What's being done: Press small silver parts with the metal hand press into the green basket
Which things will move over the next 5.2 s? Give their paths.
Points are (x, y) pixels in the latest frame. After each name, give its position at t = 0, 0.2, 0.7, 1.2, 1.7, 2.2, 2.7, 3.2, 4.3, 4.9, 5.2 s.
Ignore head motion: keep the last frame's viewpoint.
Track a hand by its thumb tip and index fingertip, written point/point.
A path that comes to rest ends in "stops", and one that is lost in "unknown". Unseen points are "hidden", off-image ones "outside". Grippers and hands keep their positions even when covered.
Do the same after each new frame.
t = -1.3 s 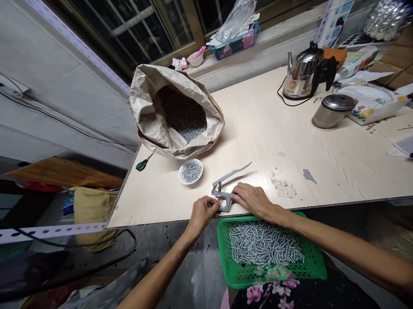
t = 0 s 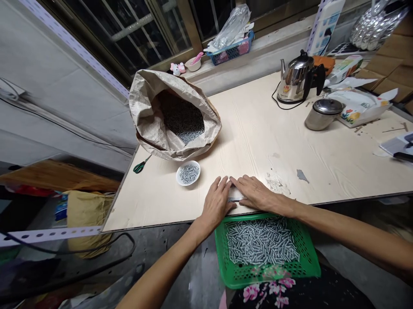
metal hand press: (232, 197) (235, 194) (229, 192) (224, 192) (225, 186) (225, 186) (225, 185) (223, 187) (222, 191) (225, 196) (226, 196)
small silver part: hidden hidden hidden hidden hidden hidden (201, 194) (206, 198) hidden (217, 207) (218, 206)
left hand: (233, 202)/(234, 185) (237, 198)/(237, 186) (232, 190)/(227, 177) (219, 200)/(214, 205) (212, 197)/(211, 199) (189, 175)/(193, 177) (195, 194)/(197, 198) (204, 199)/(205, 200) unknown
right hand: (240, 200)/(229, 180) (242, 199)/(240, 184) (239, 192)/(233, 181) (236, 188)/(236, 189) (236, 183)/(236, 185) (235, 182)/(235, 184) (235, 182)/(236, 184) (235, 183)/(237, 186) (234, 184)/(236, 188) (227, 173)/(225, 174) (227, 179)/(226, 174)

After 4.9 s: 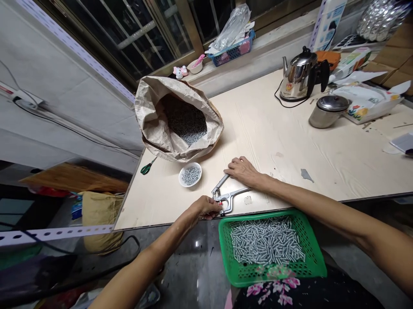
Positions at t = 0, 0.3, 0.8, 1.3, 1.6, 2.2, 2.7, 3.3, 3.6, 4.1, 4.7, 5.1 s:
metal hand press: (228, 196) (229, 196) (231, 196) (240, 189) (240, 191) (228, 193) (228, 195) (227, 193) (226, 193) (226, 192) (226, 196) (226, 199)
small silver part: hidden hidden hidden hidden hidden hidden hidden hidden hidden (210, 189) (218, 204) (219, 207)
left hand: (227, 209)/(218, 211) (228, 207)/(218, 210) (227, 207)/(218, 212) (240, 195)/(241, 184) (240, 194)/(239, 192) (222, 201)/(216, 208) (217, 203)/(215, 211) (189, 171)/(191, 173) (191, 171)/(194, 172) (209, 188)/(210, 187) (221, 202)/(217, 206) (223, 207)/(215, 214)
right hand: (230, 172)/(229, 173) (230, 179)/(230, 173) (248, 197)/(239, 176) (246, 195)/(245, 186) (243, 191)/(244, 190) (241, 191)/(242, 190) (241, 191)/(243, 193) (240, 190)/(242, 193) (240, 189)/(241, 192) (240, 188)/(242, 193) (241, 190)/(242, 194) (239, 192)/(242, 195)

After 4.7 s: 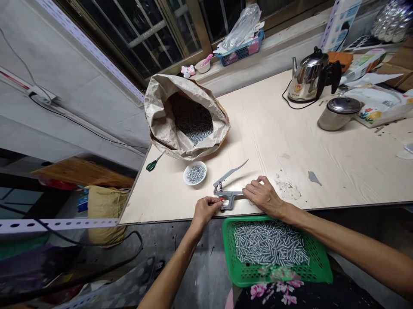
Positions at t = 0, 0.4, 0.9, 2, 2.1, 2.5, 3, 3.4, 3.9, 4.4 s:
metal hand press: (230, 195) (231, 198) (231, 198) (239, 195) (241, 192) (242, 190) (229, 198) (226, 191) stops
left hand: (226, 201)/(221, 205) (227, 206)/(219, 212) (227, 207)/(223, 210) (241, 200)/(240, 183) (244, 197)/(245, 182) (247, 191)/(243, 191) (220, 200)/(215, 208) (217, 199)/(216, 203) (220, 209)/(219, 210) (192, 178)/(194, 179)
right hand: (246, 189)/(247, 194) (244, 192)/(247, 195) (244, 193)/(246, 195) (247, 198)/(243, 184) (247, 199)/(244, 185) (242, 191)/(246, 190) (246, 200)/(246, 193) (242, 187)/(243, 188) stops

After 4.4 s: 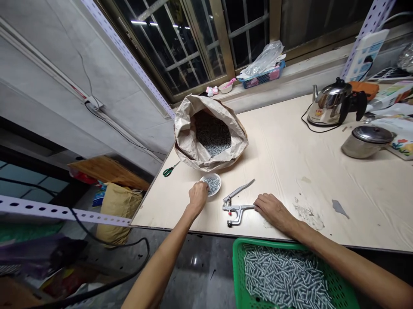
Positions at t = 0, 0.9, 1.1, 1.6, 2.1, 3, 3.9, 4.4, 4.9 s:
metal hand press: (239, 208) (240, 208) (239, 207) (240, 208) (240, 212) (241, 213) (245, 210) (249, 208) (240, 212)
small silver part: hidden (230, 215) (230, 214) (231, 216) (232, 223) (233, 223) hidden hidden hidden
left hand: (207, 188)/(207, 190) (231, 212)/(227, 216) (232, 213)/(228, 218) (235, 215)/(228, 222) (236, 223)/(228, 229) (238, 223)/(231, 228) (246, 216)/(243, 204) (253, 213)/(251, 205) (231, 218)/(227, 225)
right hand: (256, 205)/(257, 209) (256, 204)/(257, 208) (256, 204)/(257, 208) (257, 203)/(258, 209) (258, 206)/(259, 212) (258, 209)/(259, 212) (257, 213)/(253, 200) (254, 211)/(254, 208) (250, 213)/(250, 211)

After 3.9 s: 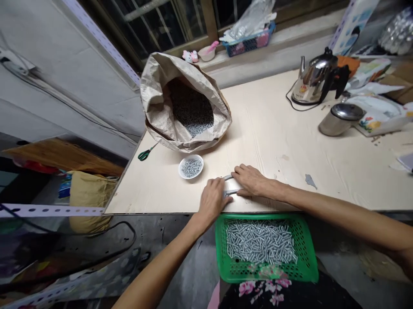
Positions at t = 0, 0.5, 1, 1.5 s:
left hand: (229, 196)/(226, 185) (236, 194)/(234, 186) (214, 199)/(210, 207) (221, 197)/(215, 198)
right hand: (239, 193)/(236, 181) (237, 191)/(237, 189) (233, 193)/(233, 191) (235, 189)/(236, 189)

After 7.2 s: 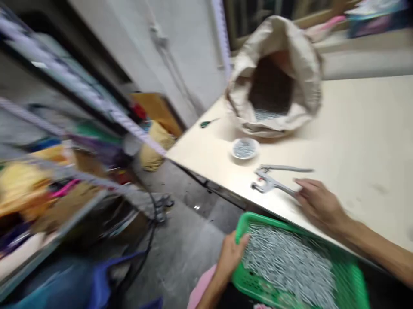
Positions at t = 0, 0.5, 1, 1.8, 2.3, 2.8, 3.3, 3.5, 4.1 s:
green plastic basket: (296, 269) (306, 276) (310, 270) (305, 268) (300, 252) stops
left hand: (252, 237)/(253, 243) (256, 238)/(252, 242) (257, 226)/(253, 232) (257, 222)/(258, 226) (236, 195)/(235, 187) (247, 152)/(246, 153) (243, 164)/(241, 162) (243, 164)/(239, 161) (236, 154)/(237, 156)

